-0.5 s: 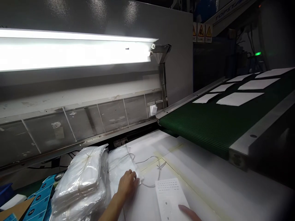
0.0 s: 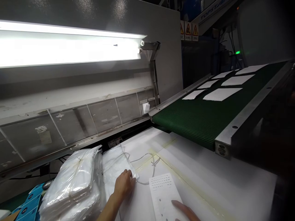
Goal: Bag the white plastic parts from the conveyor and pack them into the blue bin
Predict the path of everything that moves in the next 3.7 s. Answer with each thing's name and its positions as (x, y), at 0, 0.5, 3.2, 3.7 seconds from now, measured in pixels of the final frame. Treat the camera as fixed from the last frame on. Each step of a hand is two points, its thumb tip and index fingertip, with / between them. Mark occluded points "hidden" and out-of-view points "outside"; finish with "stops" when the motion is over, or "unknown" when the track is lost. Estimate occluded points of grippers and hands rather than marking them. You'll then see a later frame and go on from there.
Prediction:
white perforated plastic cover: hidden (157, 194) (169, 188) (168, 190)
clear plastic bag: (118, 170) (119, 172) (165, 171) (166, 180)
left hand: (132, 177)/(132, 179) (122, 171)/(123, 176) (153, 185)/(151, 174) (156, 195)/(155, 182)

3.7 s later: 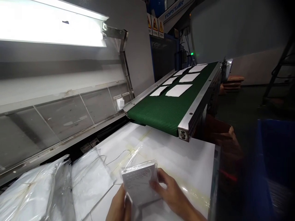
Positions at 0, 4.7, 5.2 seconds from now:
left hand: (129, 195)/(129, 180) (153, 169)/(155, 171) unknown
right hand: (152, 181)/(147, 172) (145, 107)/(146, 104) (159, 100)/(163, 97)

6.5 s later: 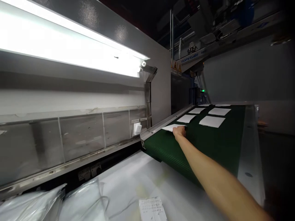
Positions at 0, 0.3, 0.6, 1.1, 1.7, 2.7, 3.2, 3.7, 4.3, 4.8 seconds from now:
white plastic base panel: (153, 210) outside outside outside hidden hidden hidden hidden outside hidden
white perforated plastic cover: (171, 128) (153, 141) outside outside hidden hidden hidden hidden outside outside
clear plastic bag: (85, 203) (85, 203) (85, 203) (85, 203) (85, 203) outside outside outside outside outside
left hand: (137, 193)/(137, 187) outside/(144, 214) outside outside outside outside outside outside outside outside
right hand: (173, 123)/(174, 124) (166, 154)/(165, 148) outside outside outside/(175, 208) outside outside outside outside outside

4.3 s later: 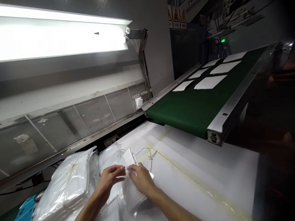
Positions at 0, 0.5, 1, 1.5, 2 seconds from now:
white perforated plastic cover: (141, 190) (153, 194) (158, 186) (140, 181) (167, 193)
clear plastic bag: (124, 181) (123, 185) (130, 178) (136, 181) (166, 182)
left hand: (123, 165)/(124, 168) (115, 177)/(115, 172) (119, 158)/(122, 156) (126, 178)/(125, 170) (148, 177)/(153, 174)
right hand: (130, 170)/(128, 167) (133, 170)/(134, 165) (144, 195)/(135, 186) (160, 198)/(159, 180) (180, 198)/(177, 175)

